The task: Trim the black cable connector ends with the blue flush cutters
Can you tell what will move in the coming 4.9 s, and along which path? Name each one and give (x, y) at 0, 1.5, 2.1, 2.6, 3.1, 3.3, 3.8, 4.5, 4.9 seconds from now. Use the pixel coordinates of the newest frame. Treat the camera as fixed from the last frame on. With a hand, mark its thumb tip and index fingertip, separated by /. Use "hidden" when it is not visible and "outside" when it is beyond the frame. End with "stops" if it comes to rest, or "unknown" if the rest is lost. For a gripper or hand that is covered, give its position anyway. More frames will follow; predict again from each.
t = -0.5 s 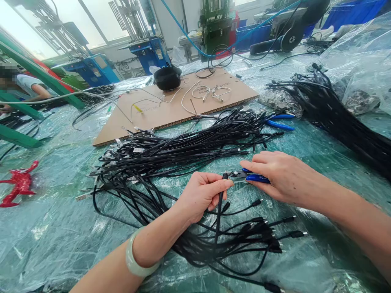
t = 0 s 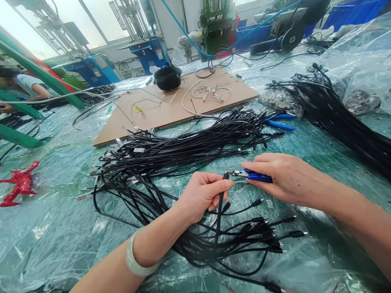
left hand: (236, 181)/(230, 197) (237, 181)/(229, 198) (237, 181)/(230, 198) (237, 183)/(230, 199) (235, 179)/(230, 195) (235, 178)/(231, 193) (232, 176)/(232, 189) (235, 180)/(218, 187) (232, 180)/(215, 187)

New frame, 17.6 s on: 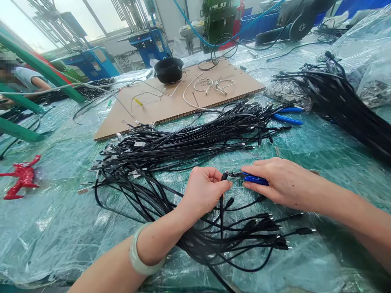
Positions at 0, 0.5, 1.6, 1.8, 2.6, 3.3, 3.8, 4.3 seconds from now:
left hand: (231, 184)/(224, 189) (234, 183)/(224, 189) (229, 181)/(221, 189) (228, 180)/(221, 190) (225, 179)/(220, 190) stops
right hand: (245, 183)/(241, 177) (246, 184)/(241, 179) (246, 181)/(246, 174) (247, 182)/(248, 177) (246, 182)/(248, 176) (246, 185)/(251, 185) (246, 183)/(248, 184) (246, 183)/(249, 178)

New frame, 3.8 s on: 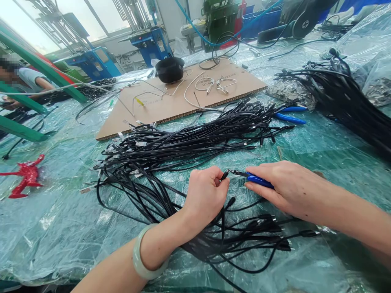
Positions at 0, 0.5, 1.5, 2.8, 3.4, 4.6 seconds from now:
blue flush cutters: (252, 177) (249, 178) (252, 167) (254, 167) stops
left hand: (227, 179)/(223, 190) (227, 178)/(223, 190) (239, 171)/(228, 184) (240, 174)/(245, 185) stops
right hand: (248, 183)/(250, 185) (248, 183)/(251, 178) (250, 171)/(246, 164) (252, 172)/(245, 161) (252, 172)/(246, 162) (253, 172)/(248, 167)

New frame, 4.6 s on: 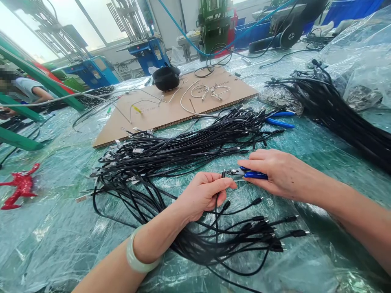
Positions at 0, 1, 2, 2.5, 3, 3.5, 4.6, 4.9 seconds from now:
left hand: (235, 178)/(238, 191) (235, 179)/(239, 191) (235, 179)/(238, 192) (235, 180)/(239, 191) (236, 180)/(238, 190) (236, 180)/(238, 191) (233, 179)/(229, 193) (232, 179)/(230, 190)

